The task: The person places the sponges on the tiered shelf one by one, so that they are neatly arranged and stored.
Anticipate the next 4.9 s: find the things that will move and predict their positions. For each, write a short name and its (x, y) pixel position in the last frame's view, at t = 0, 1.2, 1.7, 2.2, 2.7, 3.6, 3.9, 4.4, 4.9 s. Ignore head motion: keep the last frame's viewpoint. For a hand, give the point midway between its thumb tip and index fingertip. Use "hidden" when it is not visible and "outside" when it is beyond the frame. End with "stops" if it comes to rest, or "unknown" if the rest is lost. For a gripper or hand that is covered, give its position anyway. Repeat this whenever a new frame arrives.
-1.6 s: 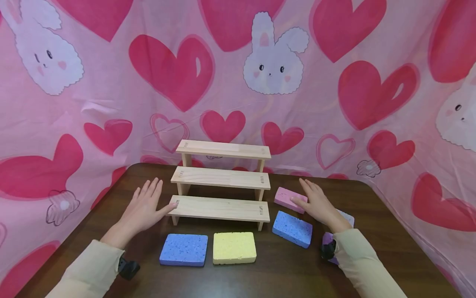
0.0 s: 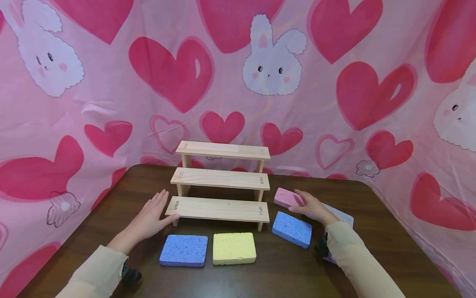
pink sponge: (290, 199) (290, 200) (291, 199) (294, 196) (298, 193) (301, 179) (302, 173) (298, 162) (287, 153)
right hand: (293, 200) (295, 203) (297, 204) (301, 201) (305, 197) (309, 182) (310, 176) (307, 164) (295, 157)

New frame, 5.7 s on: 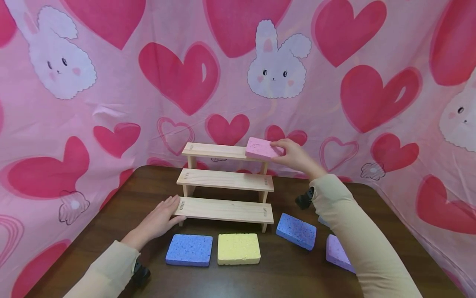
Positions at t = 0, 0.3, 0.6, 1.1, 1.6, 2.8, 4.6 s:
pink sponge: (264, 149) (256, 149) (248, 148) (238, 145) (229, 146) (219, 151) (211, 148)
right hand: (271, 152) (262, 151) (254, 149) (243, 147) (235, 147) (225, 152) (219, 150)

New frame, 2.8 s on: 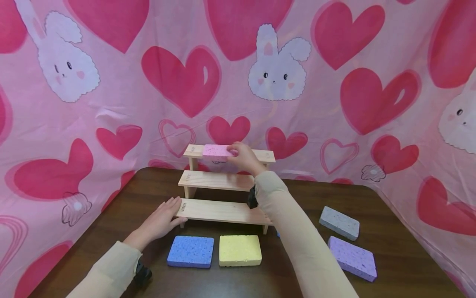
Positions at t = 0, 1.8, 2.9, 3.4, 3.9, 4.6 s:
right hand: (226, 153) (220, 152) (219, 153) (222, 155) (228, 162) (243, 170)

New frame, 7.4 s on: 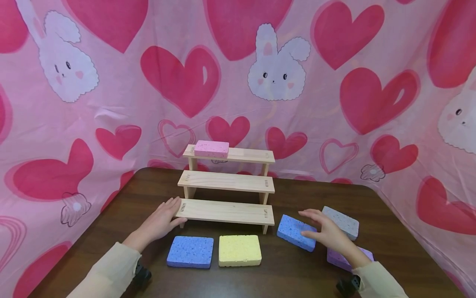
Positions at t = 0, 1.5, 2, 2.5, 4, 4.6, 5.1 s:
blue sponge: (297, 233) (297, 233) (299, 233) (303, 227) (301, 185) (290, 173) (283, 166)
right hand: (301, 226) (304, 240) (306, 240) (310, 234) (311, 194) (298, 179) (290, 172)

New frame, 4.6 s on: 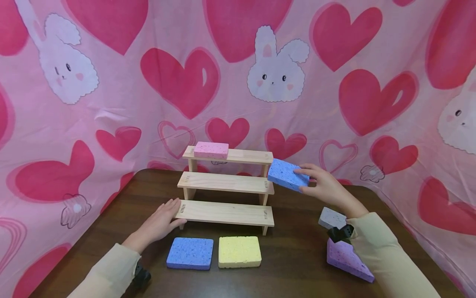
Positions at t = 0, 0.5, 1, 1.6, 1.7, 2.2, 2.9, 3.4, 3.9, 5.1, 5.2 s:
blue sponge: (289, 175) (281, 167) (272, 163) (264, 160) (262, 160) (256, 159) (252, 157) (251, 155) stops
right hand: (298, 180) (290, 173) (281, 168) (271, 164) (269, 164) (263, 162) (260, 159) stops

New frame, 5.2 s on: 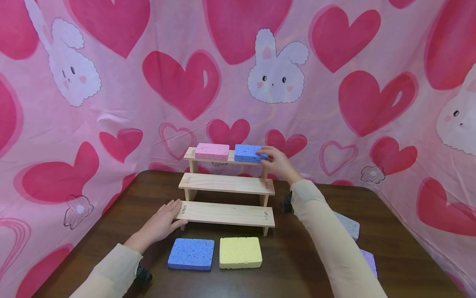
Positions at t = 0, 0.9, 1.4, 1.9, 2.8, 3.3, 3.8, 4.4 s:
right hand: (258, 157) (269, 161) (278, 166) (291, 173) (315, 185) (330, 196) (341, 208) (352, 220)

